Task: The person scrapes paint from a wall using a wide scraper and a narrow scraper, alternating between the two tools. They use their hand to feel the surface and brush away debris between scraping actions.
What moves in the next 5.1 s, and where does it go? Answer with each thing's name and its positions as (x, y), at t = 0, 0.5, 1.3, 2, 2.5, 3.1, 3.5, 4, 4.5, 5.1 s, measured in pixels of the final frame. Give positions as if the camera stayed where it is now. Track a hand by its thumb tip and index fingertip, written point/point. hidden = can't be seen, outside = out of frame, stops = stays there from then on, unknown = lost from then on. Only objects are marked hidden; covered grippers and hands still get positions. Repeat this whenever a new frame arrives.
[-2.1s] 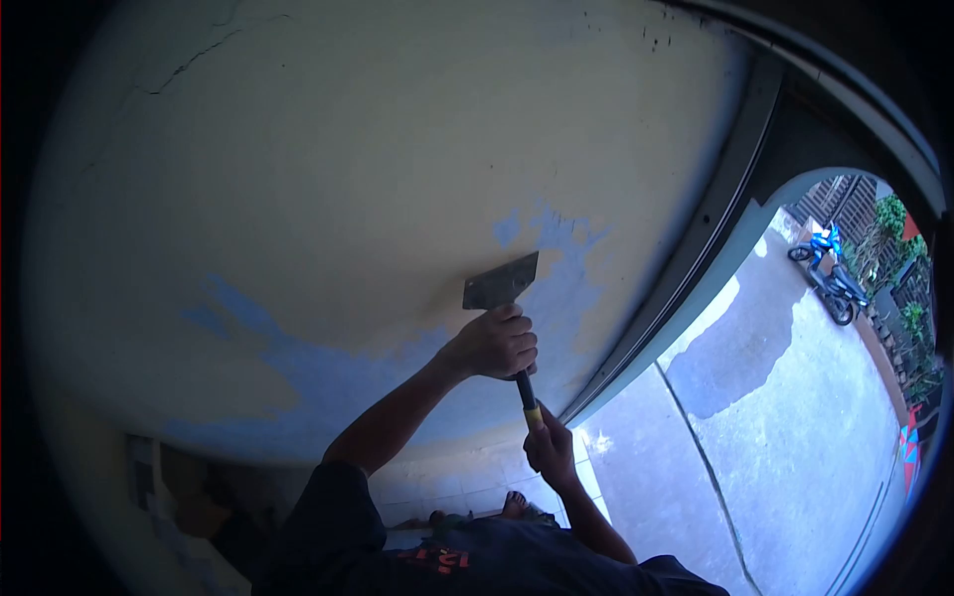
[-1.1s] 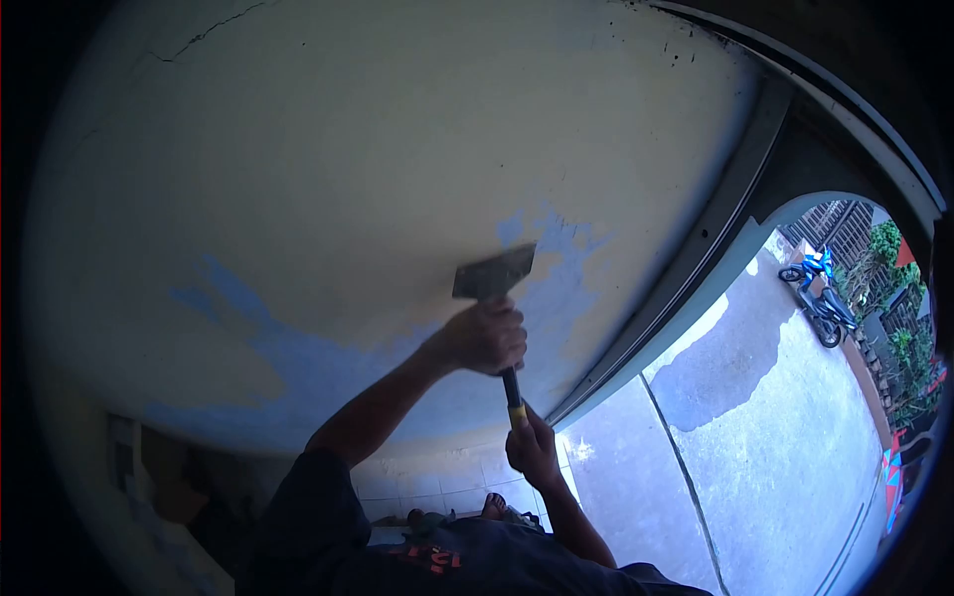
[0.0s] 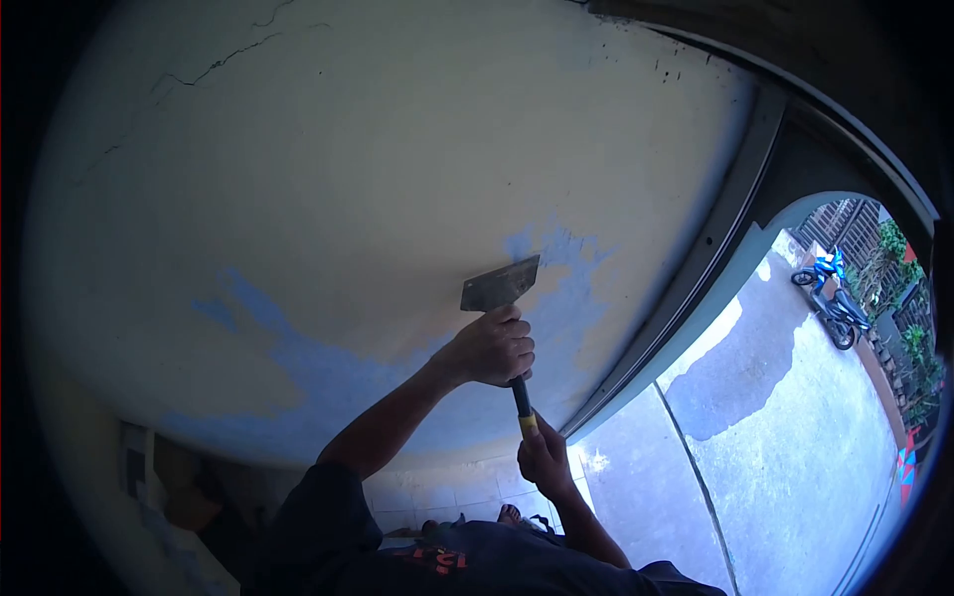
wide metal scraper with black and yellow handle: (501, 295) (498, 293) (497, 295) (500, 299) (502, 356) (497, 347) (492, 283) (490, 352) (483, 279) (507, 332)
left hand: (529, 362)/(512, 358) (526, 367)/(510, 361) (524, 372)/(506, 372) (528, 375)/(516, 371) (516, 402)/(508, 405) (510, 395)/(502, 397) (517, 344)/(510, 349) (507, 399)/(499, 404) (507, 350)/(499, 353) (520, 386)/(510, 389)
right hand: (532, 426)/(520, 407) (534, 428)/(522, 410) (534, 432)/(523, 411) (538, 433)/(529, 412) (524, 450)/(523, 441) (515, 440)/(512, 430) (530, 401)/(530, 387) (516, 448)/(515, 439) (518, 409)/(519, 395) (524, 431)/(520, 424)

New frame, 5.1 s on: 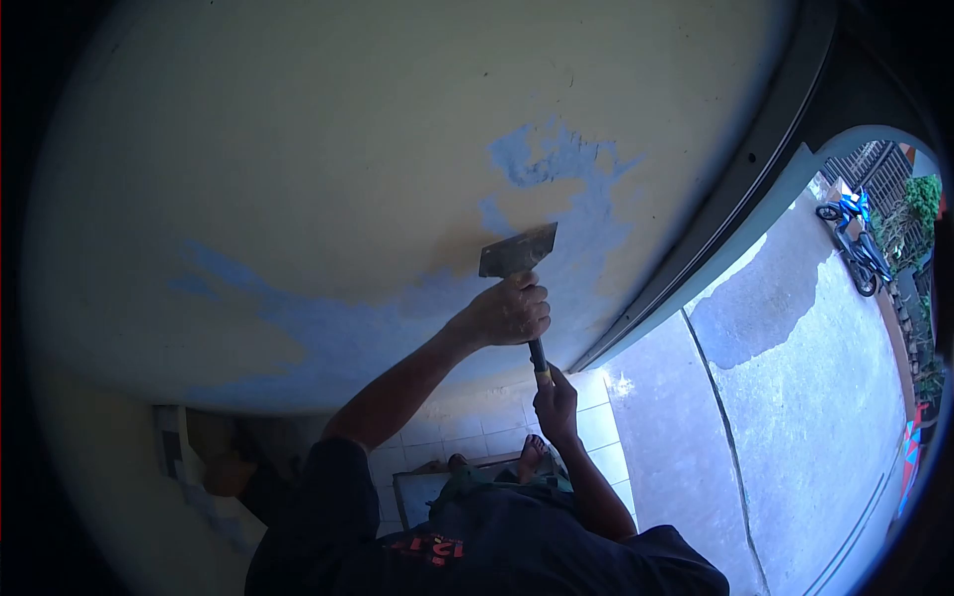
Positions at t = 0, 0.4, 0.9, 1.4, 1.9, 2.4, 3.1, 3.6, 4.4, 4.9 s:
wide metal scraper with black and yellow handle: (519, 261) (477, 150) (509, 273) (475, 242) (472, 205) (511, 240) (525, 250) (530, 257) (521, 260) (520, 242)
left hand: (536, 323)/(524, 327) (531, 255)/(525, 259) (528, 328)/(518, 332) (516, 316)/(505, 322) (515, 281)/(504, 287) (535, 304)/(524, 308) (537, 316)/(525, 317) (550, 328)/(537, 331) (547, 329)/(534, 330) (547, 317)/(535, 321)
right hand: (542, 374)/(538, 363) (552, 332)/(553, 307) (534, 382)/(531, 373) (532, 380)/(535, 354) (531, 346)/(532, 323) (541, 364)/(540, 348) (541, 375)/(533, 362) (555, 386)/(550, 372) (554, 385)/(550, 372) (553, 381)/(553, 358)

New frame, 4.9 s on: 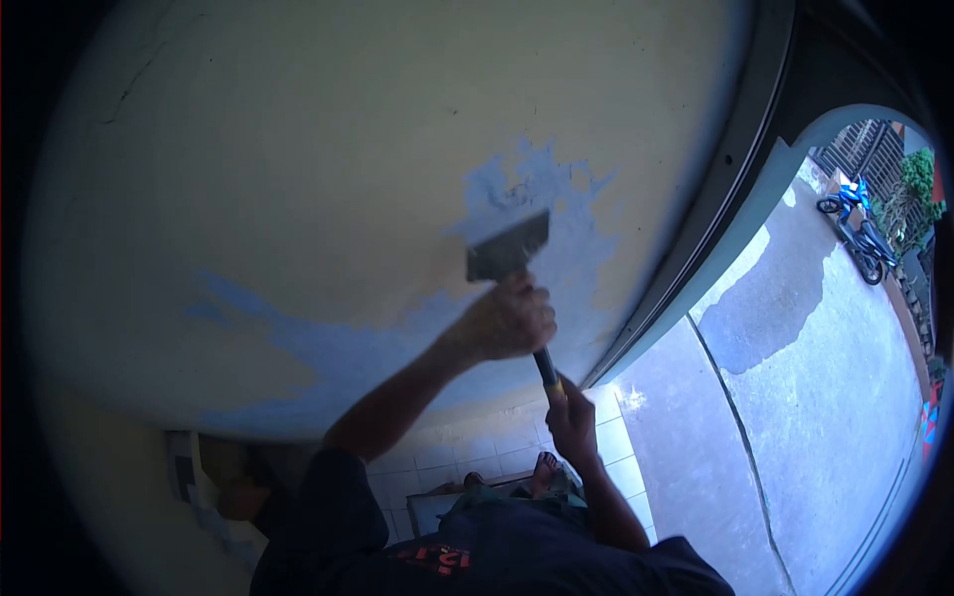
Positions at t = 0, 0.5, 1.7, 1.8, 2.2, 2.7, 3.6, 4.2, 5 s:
wide metal scraper with black and yellow handle: (508, 259) (481, 205) (522, 213) (525, 253) (528, 194) (541, 188) (553, 248) (577, 155) (542, 39)
left hand: (538, 329)/(526, 333) (529, 285)/(516, 292) (547, 297)/(535, 300) (545, 324)/(531, 326) (553, 280)/(539, 281) (554, 279)/(544, 280) (556, 318)/(546, 319) (585, 251)/(576, 253) (579, 165)/(570, 163)
right hand: (548, 390)/(548, 369) (548, 346)/(548, 323) (564, 362)/(557, 342) (556, 384)/(549, 371) (564, 354)/(554, 341) (575, 348)/(559, 337) (568, 376)/(554, 364) (603, 344)/(588, 323) (605, 281)/(588, 264)

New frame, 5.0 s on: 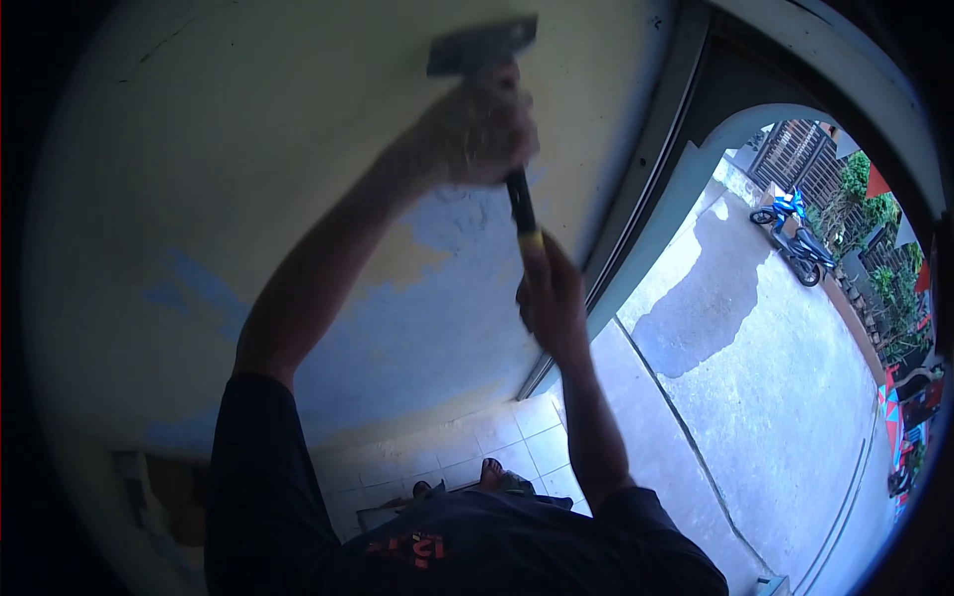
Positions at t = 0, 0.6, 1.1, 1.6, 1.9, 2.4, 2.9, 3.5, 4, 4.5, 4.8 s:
wide metal scraper with black and yellow handle: (486, 60) (458, 195) (456, 181) (454, 191) (450, 179) (425, 96) (404, 428) (467, 415) (455, 416) (459, 430) (473, 437)
left hand: (508, 158)/(500, 155) (461, 270)/(447, 270) (464, 258)/(451, 260) (468, 265)/(457, 263) (468, 263)/(456, 264) (463, 211)/(449, 212) (343, 448)/(388, 429) (363, 522)/(357, 520) (324, 493)/(326, 486) (298, 492)/(302, 486) (249, 557)/(260, 550)
right hand: (528, 246)/(515, 239) (470, 328)/(450, 325) (474, 323)/(452, 324) (480, 324)/(463, 326) (475, 319)/(459, 321) (484, 288)/(469, 288) (461, 479)/(468, 466) (452, 474)/(445, 471) (442, 478)/(435, 473) (450, 497)/(449, 493) (466, 497)/(462, 493)

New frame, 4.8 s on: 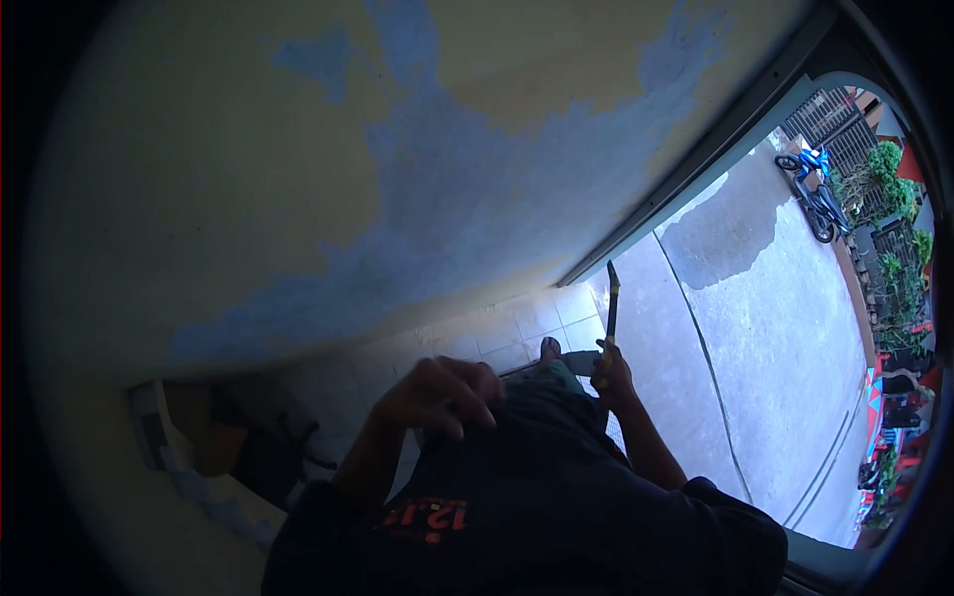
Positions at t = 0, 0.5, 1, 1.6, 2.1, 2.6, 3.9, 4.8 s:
wide metal scraper with black and yellow handle: (614, 282) (614, 294) (599, 352) (628, 333) (719, 159) (693, 121) (670, 99) (689, 144)
right hand: (607, 345)/(596, 344) (611, 369)/(602, 362) (596, 435)/(586, 432) (623, 413)/(612, 409) (714, 313)/(719, 273) (701, 266)/(709, 233) (698, 240)/(698, 209) (690, 248)/(687, 229)

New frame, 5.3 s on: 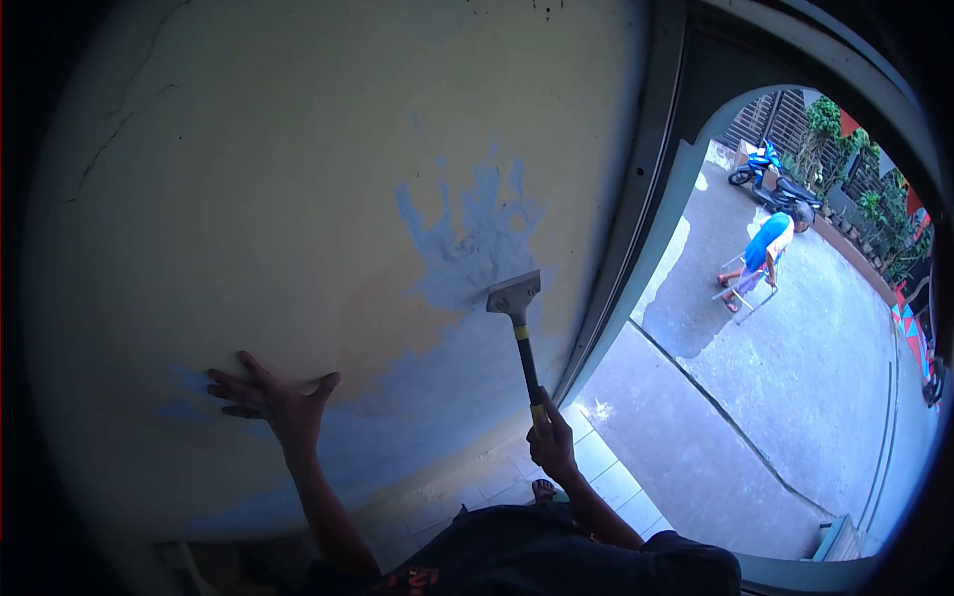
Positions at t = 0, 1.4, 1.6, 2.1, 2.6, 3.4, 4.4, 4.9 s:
wide metal scraper with black and yellow handle: (514, 304) (504, 282) (503, 282) (504, 268) (492, 265) (493, 260) stops
right hand: (539, 412)/(540, 387) (529, 398)/(532, 375) (525, 398)/(527, 374) (525, 382)/(528, 359) (516, 371)/(522, 348) (514, 367)/(519, 343) (508, 362)/(514, 340) (506, 363)/(513, 341)

